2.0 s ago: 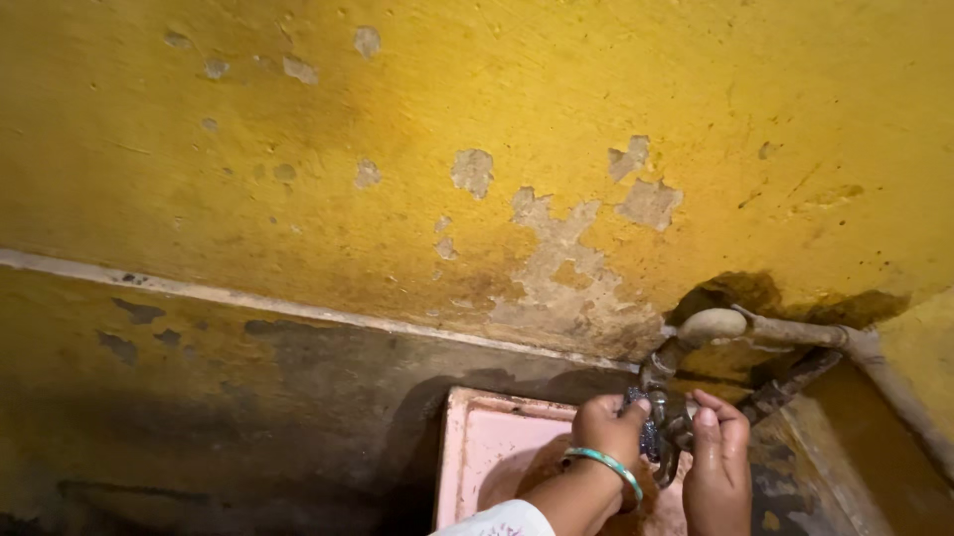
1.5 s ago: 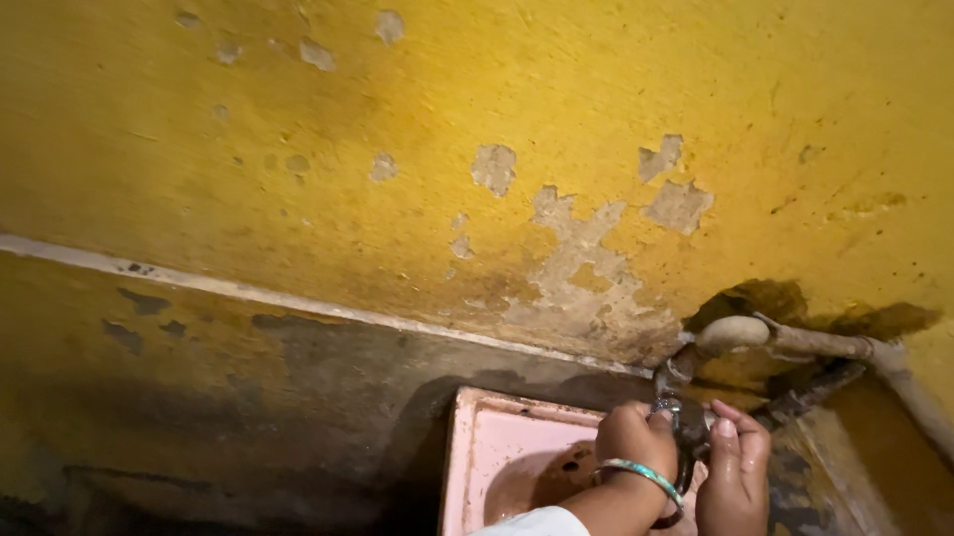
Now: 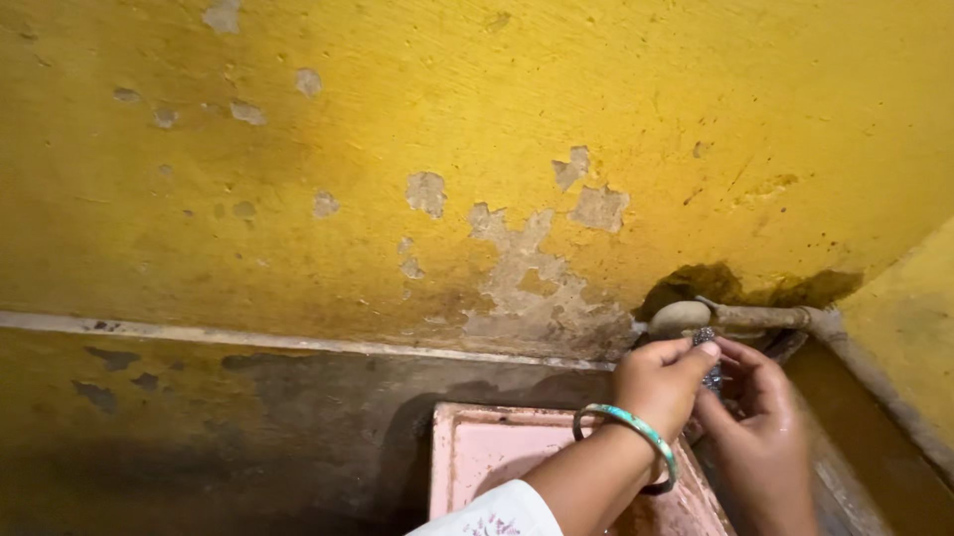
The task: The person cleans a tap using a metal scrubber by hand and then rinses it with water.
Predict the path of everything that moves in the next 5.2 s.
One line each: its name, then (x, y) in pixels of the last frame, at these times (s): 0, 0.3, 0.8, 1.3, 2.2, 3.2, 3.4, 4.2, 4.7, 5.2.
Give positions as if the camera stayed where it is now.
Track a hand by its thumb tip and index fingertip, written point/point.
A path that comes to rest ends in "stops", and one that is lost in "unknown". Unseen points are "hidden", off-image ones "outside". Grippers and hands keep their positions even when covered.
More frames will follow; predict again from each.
steel wool scrubber: (708, 362) (716, 389) (673, 412) (637, 467) (655, 404) (645, 396) (645, 407) (652, 411) (679, 405) (676, 389)
left hand: (713, 343)/(703, 341) (674, 406)/(579, 381) (681, 415)/(671, 428) (672, 430)/(636, 432) (673, 399)/(652, 424) (669, 411)/(635, 443) (666, 408)/(654, 427) (669, 411)/(643, 439) (677, 411)/(604, 409) (671, 416)/(599, 413)
right hand: (696, 384)/(713, 346) (746, 394)/(727, 373) (704, 394)/(685, 392) (655, 469)/(638, 449) (674, 406)/(655, 384) (650, 391)/(640, 386) (657, 405)/(643, 395) (665, 421)/(647, 397) (694, 408)/(682, 393) (690, 390)/(676, 374)

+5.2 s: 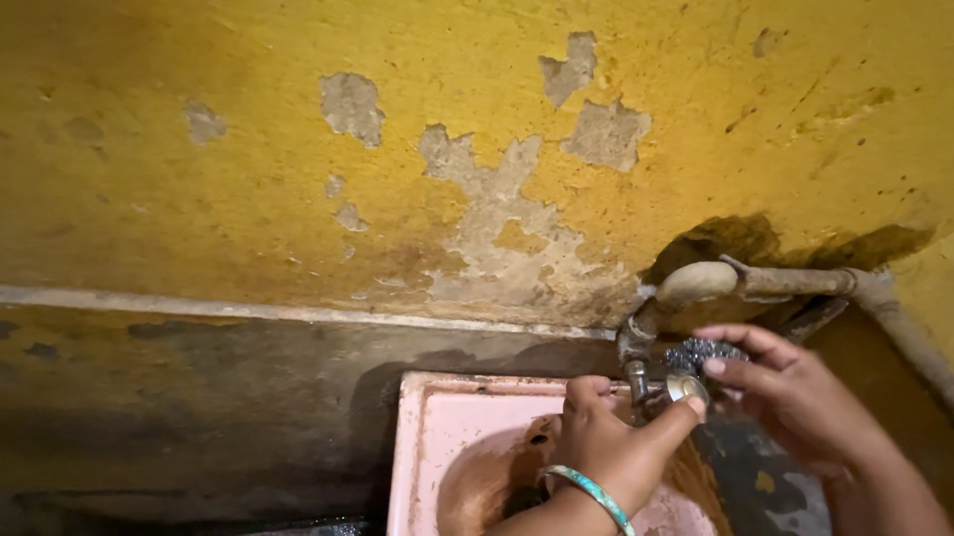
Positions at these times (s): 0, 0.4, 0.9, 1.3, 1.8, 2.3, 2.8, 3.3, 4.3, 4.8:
steel wool scrubber: (701, 357) (650, 357) (646, 359) (643, 360) (691, 363) (712, 364) (694, 350) (673, 334) hidden hidden
left hand: (698, 410)/(600, 389) (693, 420)/(605, 401) (711, 425)/(660, 428) (704, 412)/(611, 378) (688, 392)/(645, 361) (697, 396)/(670, 441) (674, 408)/(564, 369) (687, 415)/(602, 347) (700, 394)/(625, 349) (710, 400)/(686, 366)
right hand: (720, 361)/(702, 338) (640, 379)/(637, 351) (643, 393)/(654, 392) (642, 388)/(633, 356) (711, 376)/(692, 348) (724, 392)/(701, 355) (649, 381)/(627, 343) (681, 352)/(689, 315) (678, 406)/(659, 383) (682, 397)/(661, 377)

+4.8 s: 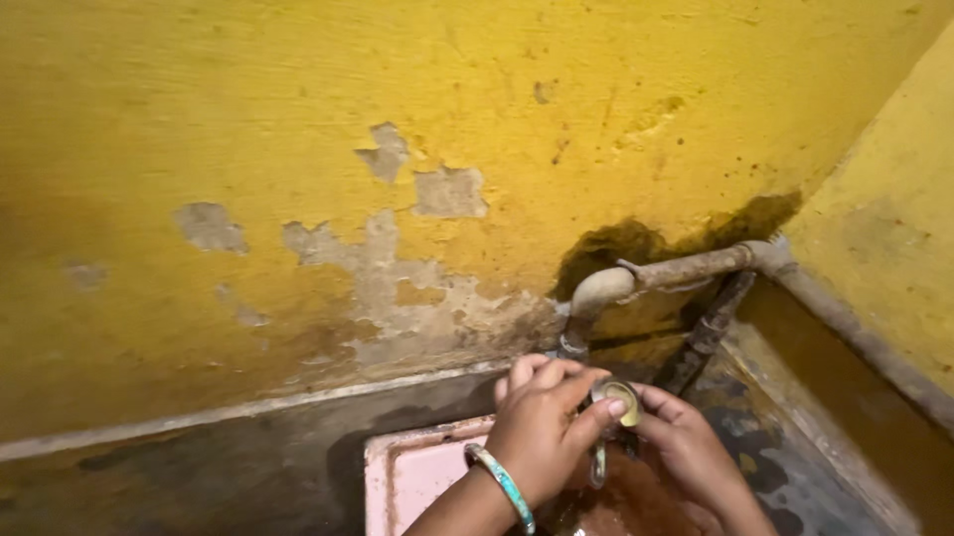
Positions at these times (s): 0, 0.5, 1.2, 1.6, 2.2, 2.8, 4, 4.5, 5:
steel wool scrubber: hidden (636, 365) (617, 408) (606, 405) (620, 387) (552, 397) (563, 410) (565, 411) (557, 409)
left hand: (616, 407)/(601, 379) (598, 419)/(576, 413) (597, 415)/(529, 423) (604, 422)/(532, 411) (612, 410)/(533, 419) (569, 433)/(532, 361) (572, 419)/(566, 407) (573, 411)/(566, 396) (553, 397)/(545, 391)
right hand: (627, 407)/(608, 392) (655, 364)/(638, 348) (645, 403)/(626, 377) (637, 413)/(610, 386) (622, 375)/(613, 367) (532, 405)/(541, 372) (626, 366)/(611, 372) (625, 367)/(607, 375) (617, 362)/(600, 372)

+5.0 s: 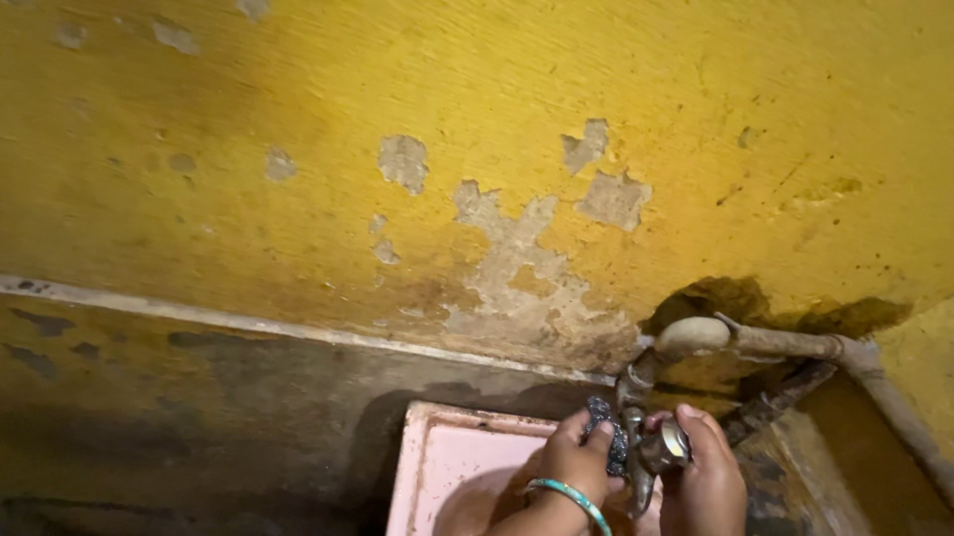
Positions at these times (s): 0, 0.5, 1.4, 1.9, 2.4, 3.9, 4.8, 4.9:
steel wool scrubber: (605, 435) (615, 462) (625, 462) (625, 464) (616, 457) (612, 457) (614, 440) (613, 433)
left hand: (607, 422)/(595, 414) (616, 448)/(625, 452) (637, 464)/(608, 449) (635, 465)/(609, 460) (623, 453)/(611, 447) (604, 427)/(599, 445) (623, 433)/(616, 430) (619, 426)/(616, 438)
right hand: (691, 411)/(669, 415) (694, 415)/(669, 418) (699, 420)/(679, 415) (701, 421)/(679, 418) (693, 417)/(663, 405) (671, 392)/(682, 411) (689, 420)/(679, 414) (695, 418)/(682, 413)

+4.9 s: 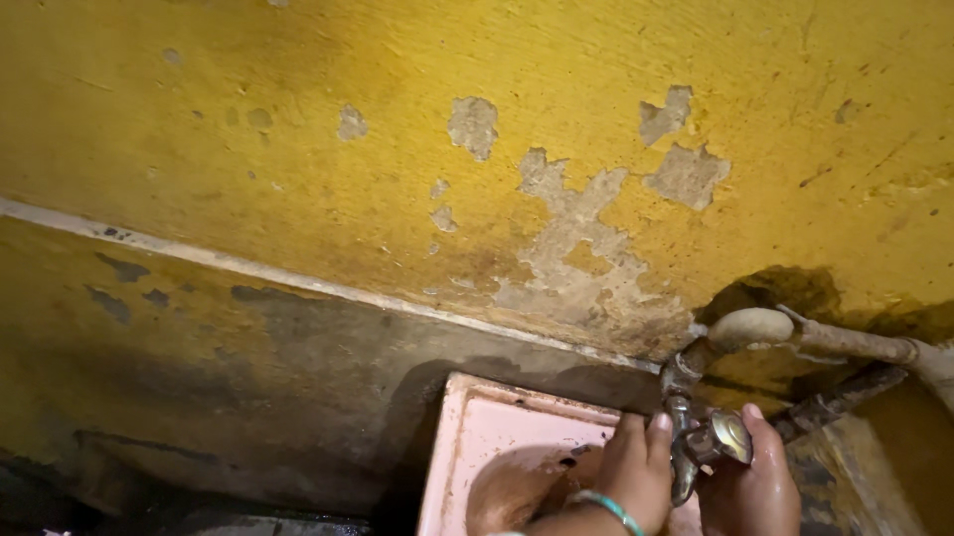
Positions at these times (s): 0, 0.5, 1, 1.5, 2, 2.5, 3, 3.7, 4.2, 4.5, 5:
left hand: (659, 420)/(652, 432) (668, 426)/(651, 436) (668, 425)/(649, 441) (675, 420)/(654, 431) (675, 418)/(653, 434) (676, 425)/(655, 443) (672, 429)/(647, 443) (679, 416)/(656, 429) (678, 437)/(655, 452) (675, 412)/(654, 431) (673, 409)/(651, 427)
right hand: (740, 418)/(724, 412) (755, 409)/(718, 409) (763, 418)/(730, 419) stops

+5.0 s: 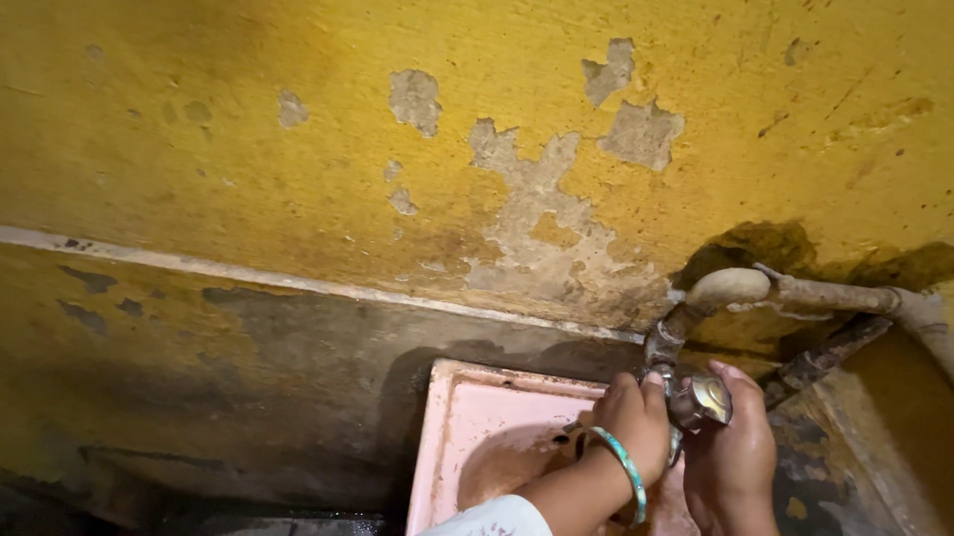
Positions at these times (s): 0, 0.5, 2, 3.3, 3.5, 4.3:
steel wool scrubber: (647, 381) (646, 391) (637, 406) stops
left hand: (656, 376)/(638, 396) (657, 390)/(641, 409) (651, 390)/(644, 402) (665, 406)/(660, 421) (665, 397)/(676, 394) (662, 402)/(664, 412)
right hand: (738, 379)/(718, 362) (737, 378)/(717, 366) (741, 375)/(711, 373) (754, 373)/(689, 384) (749, 374)/(677, 381) (744, 377)/(676, 394)

